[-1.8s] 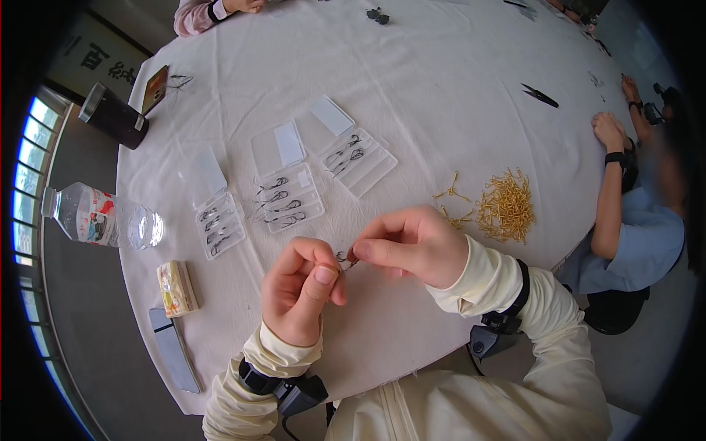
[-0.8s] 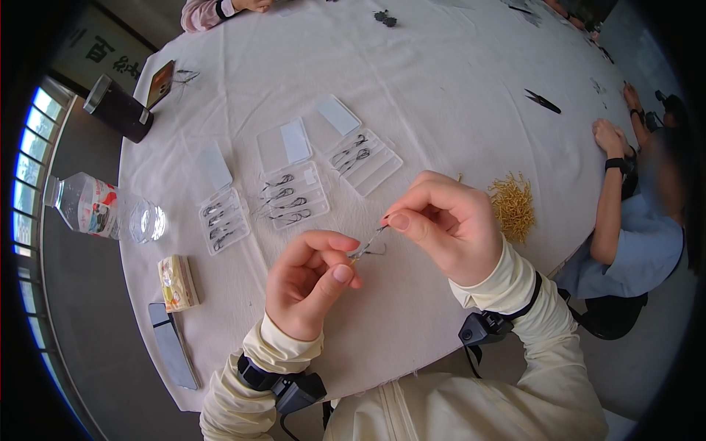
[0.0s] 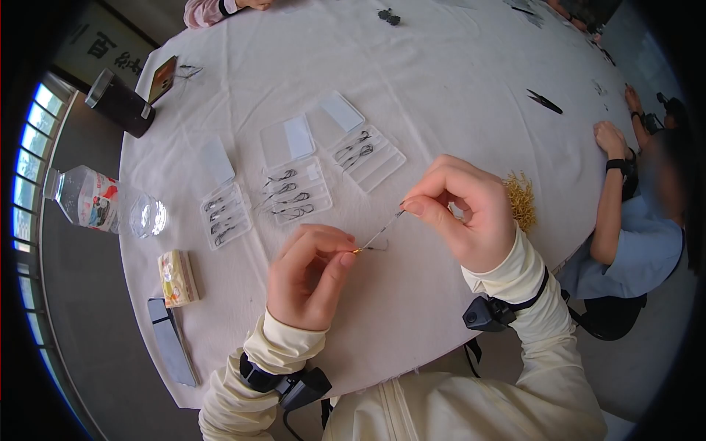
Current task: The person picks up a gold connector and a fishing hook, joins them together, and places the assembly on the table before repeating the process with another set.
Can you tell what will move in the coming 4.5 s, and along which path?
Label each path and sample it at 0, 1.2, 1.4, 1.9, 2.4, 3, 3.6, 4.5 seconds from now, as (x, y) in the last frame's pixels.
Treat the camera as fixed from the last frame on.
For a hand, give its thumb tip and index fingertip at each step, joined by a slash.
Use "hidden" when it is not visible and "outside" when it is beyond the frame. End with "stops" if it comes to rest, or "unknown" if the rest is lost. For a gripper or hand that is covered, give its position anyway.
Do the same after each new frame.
black fishing hook rig: (382, 232) (341, 239) (330, 233) (353, 253) (345, 255) (358, 250) (363, 254) (373, 271)
gold connector: (356, 251) (323, 233) (327, 234) (338, 241) (346, 245) (354, 250) (360, 256) hidden
left hand: (349, 249)/(349, 247) (315, 239)/(315, 238) (317, 240)/(319, 239) (332, 247)/(330, 245) (335, 252)/(337, 246) (341, 254)/(344, 246) (340, 258)/(348, 251) (363, 270)/(360, 267)
right hand: (412, 198)/(419, 202) (393, 252)/(408, 254) (391, 257)/(400, 261) (371, 244)/(380, 227) (362, 270)/(386, 241) (364, 270)/(397, 246) (373, 257)/(370, 244) (369, 261)/(367, 256)

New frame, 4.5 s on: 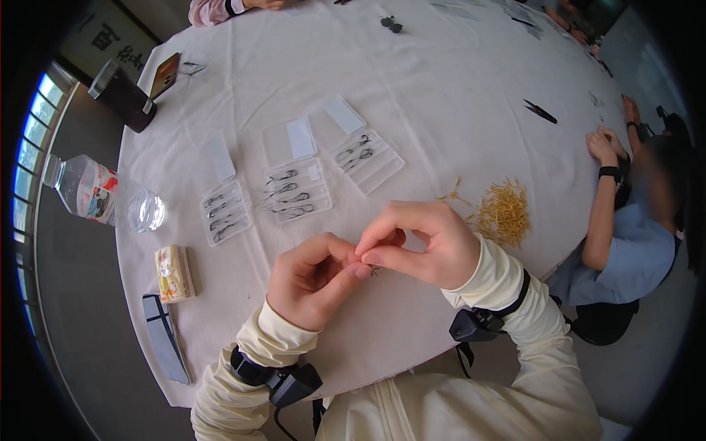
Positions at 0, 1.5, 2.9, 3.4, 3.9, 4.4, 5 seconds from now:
black fishing hook rig: (372, 269) (362, 267) (341, 248) (349, 240) (333, 244) (330, 234) (328, 238)
left hand: (362, 268)/(358, 265) (357, 260)/(350, 262) (325, 239)/(328, 238) (324, 236)/(323, 238) (323, 235)/(322, 237) (313, 234)/(315, 232) (312, 235)/(312, 231)
right hand: (369, 259)/(367, 254) (368, 248)/(372, 244) (350, 259)/(344, 249) (364, 242)/(361, 236) (365, 237)/(358, 239) (339, 263)/(324, 251) (349, 243)/(333, 238)

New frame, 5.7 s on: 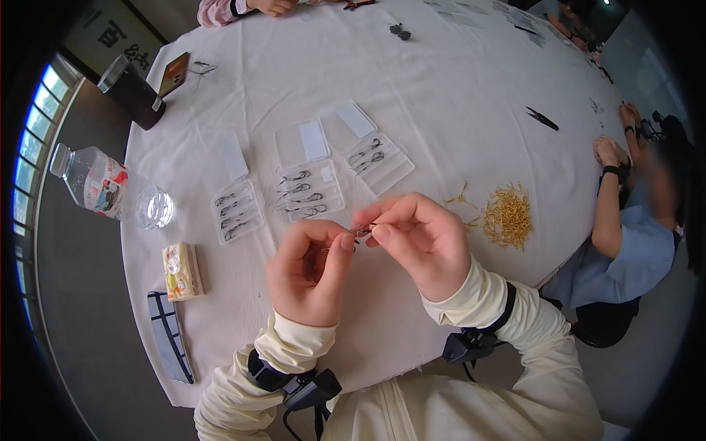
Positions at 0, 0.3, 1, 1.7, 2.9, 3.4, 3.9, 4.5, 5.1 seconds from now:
black fishing hook rig: (363, 233) (366, 236) (364, 242) (365, 240) (367, 252) (366, 246) (360, 247) (363, 246) (350, 253)
gold connector: (356, 240) (361, 243) (360, 246) (367, 248) (366, 261) (364, 255) (352, 252) (361, 257) (338, 246)
left hand: (346, 237)/(342, 239) (353, 242)/(347, 246) (349, 241)/(343, 245) (356, 252)/(355, 242) (358, 259)/(362, 255) (358, 255)/(361, 252) (343, 247)/(346, 248) (350, 249)/(353, 250) (326, 242)/(336, 242)
right hand: (382, 230)/(378, 227) (379, 237)/(385, 231) (380, 246)/(392, 242) (383, 246)/(387, 239) (375, 253)/(377, 244) (372, 247)/(382, 234) (379, 228)/(379, 231) (373, 256)/(363, 252) (362, 252)/(349, 242)

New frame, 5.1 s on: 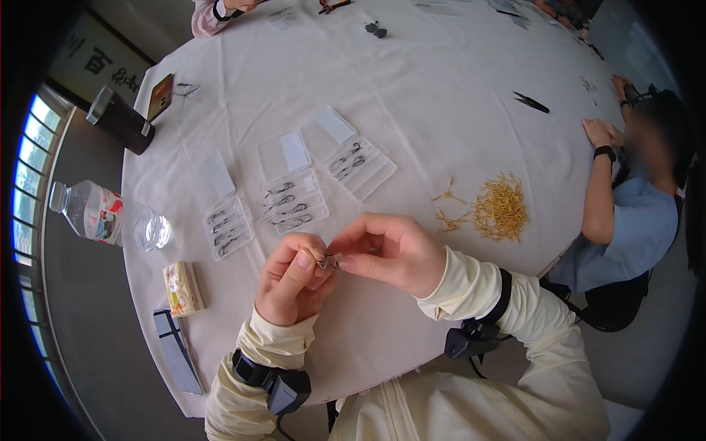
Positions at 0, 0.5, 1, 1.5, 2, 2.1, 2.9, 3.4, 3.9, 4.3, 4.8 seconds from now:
black fishing hook rig: (330, 262) (331, 256) (330, 244) (332, 259) (336, 258) (337, 257) (339, 253) (354, 261) (327, 257) (331, 248) (351, 225)
gold connector: (317, 257) (319, 254) (319, 249) hidden hidden hidden hidden hidden hidden hidden (330, 243)
left hand: (304, 254)/(315, 253) (308, 252)/(314, 252) (303, 249)/(308, 250) (326, 257)/(318, 260) (330, 258)/(325, 261) (330, 256)/(326, 261) (331, 260)/(330, 259) (343, 271)/(345, 267) (307, 253)/(315, 250) (304, 251)/(311, 246) (322, 247)/(323, 244)
right hand: (341, 261)/(330, 251) (344, 250)/(332, 243) (356, 234)/(353, 234) (344, 258)/(347, 251) (349, 249)/(350, 242) (349, 250)/(354, 241) (361, 265)/(361, 253) (362, 267)/(385, 249) (348, 260)/(336, 253) (350, 246)/(341, 248) (376, 215)/(378, 214)

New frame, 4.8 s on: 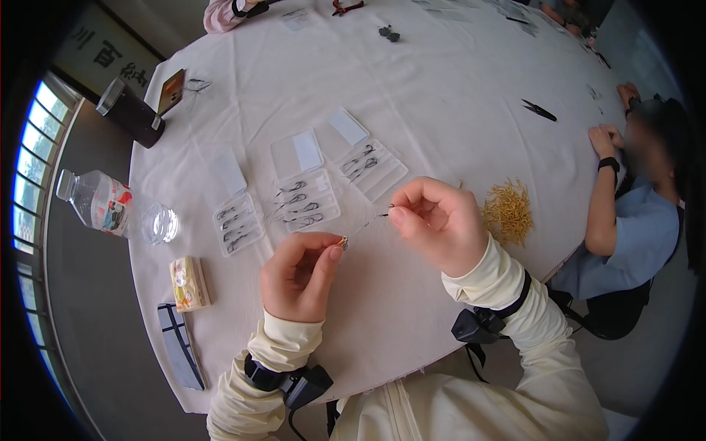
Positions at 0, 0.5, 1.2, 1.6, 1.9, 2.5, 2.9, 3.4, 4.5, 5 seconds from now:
black fishing hook rig: (365, 224) (356, 225) (374, 259) (371, 260) (361, 264) (450, 222) (502, 187) (544, 155) stops
gold connector: (343, 241) (330, 236) (361, 255) (354, 256) (351, 257) (464, 184) (497, 160) (526, 139) stops
gold connector: hidden hidden hidden hidden hidden hidden (457, 204) (451, 205) (360, 257) (365, 253)
left hand: (335, 245)/(335, 243) (310, 241)/(310, 238) (337, 259)/(340, 254) (331, 255)/(329, 259) (334, 257)/(330, 259) (346, 265)/(343, 247) (340, 257)/(340, 239) (330, 265)/(333, 242) (359, 263)/(356, 249) (358, 260)/(359, 247)
right hand: (390, 215)/(391, 215) (399, 219)/(400, 209) (379, 260)/(379, 250) (382, 259)/(382, 253) (369, 261)/(370, 250) (465, 201)/(465, 192) (541, 141)/(546, 140) (471, 206)/(474, 199) (383, 255)/(380, 244) (389, 252)/(384, 240)

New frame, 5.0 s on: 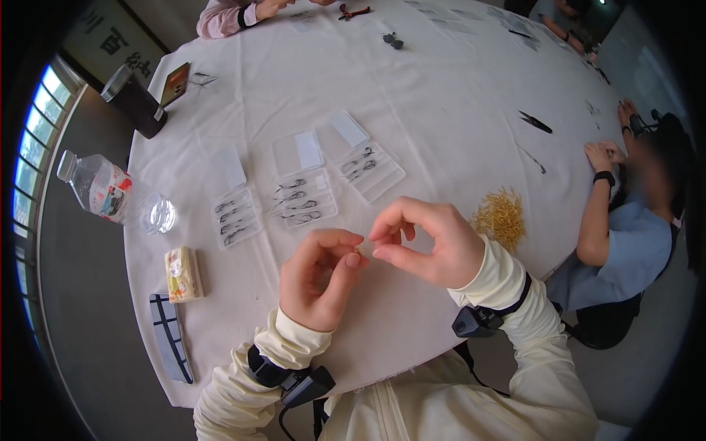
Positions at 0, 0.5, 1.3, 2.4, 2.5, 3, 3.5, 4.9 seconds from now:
gold connector: (362, 249) (374, 236) (375, 239) hidden hidden (356, 232) (356, 236) (344, 228)
gold connector: (370, 247) (376, 235) (384, 231) (386, 244) stops
black fishing hook rig: (362, 170) (362, 170) (362, 170) hidden hidden hidden hidden (356, 233)
clear plastic hook box: (371, 171) (371, 171) (371, 171) (371, 171) (371, 171) (360, 169) (365, 168) (362, 151)
left hand: (355, 256)/(356, 244) (346, 269)/(352, 262) (343, 265)/(345, 254) (367, 258)/(375, 240) (367, 258)/(374, 245) (347, 245)/(350, 234) (341, 243)/(348, 239) (338, 239)/(337, 233)
right hand: (385, 250)/(381, 238) (387, 233)/(379, 227) (410, 223)/(403, 220) (346, 179)/(351, 173) (346, 174)/(351, 170) (360, 180)/(356, 176) (352, 170)/(355, 163) (360, 215)/(367, 195)

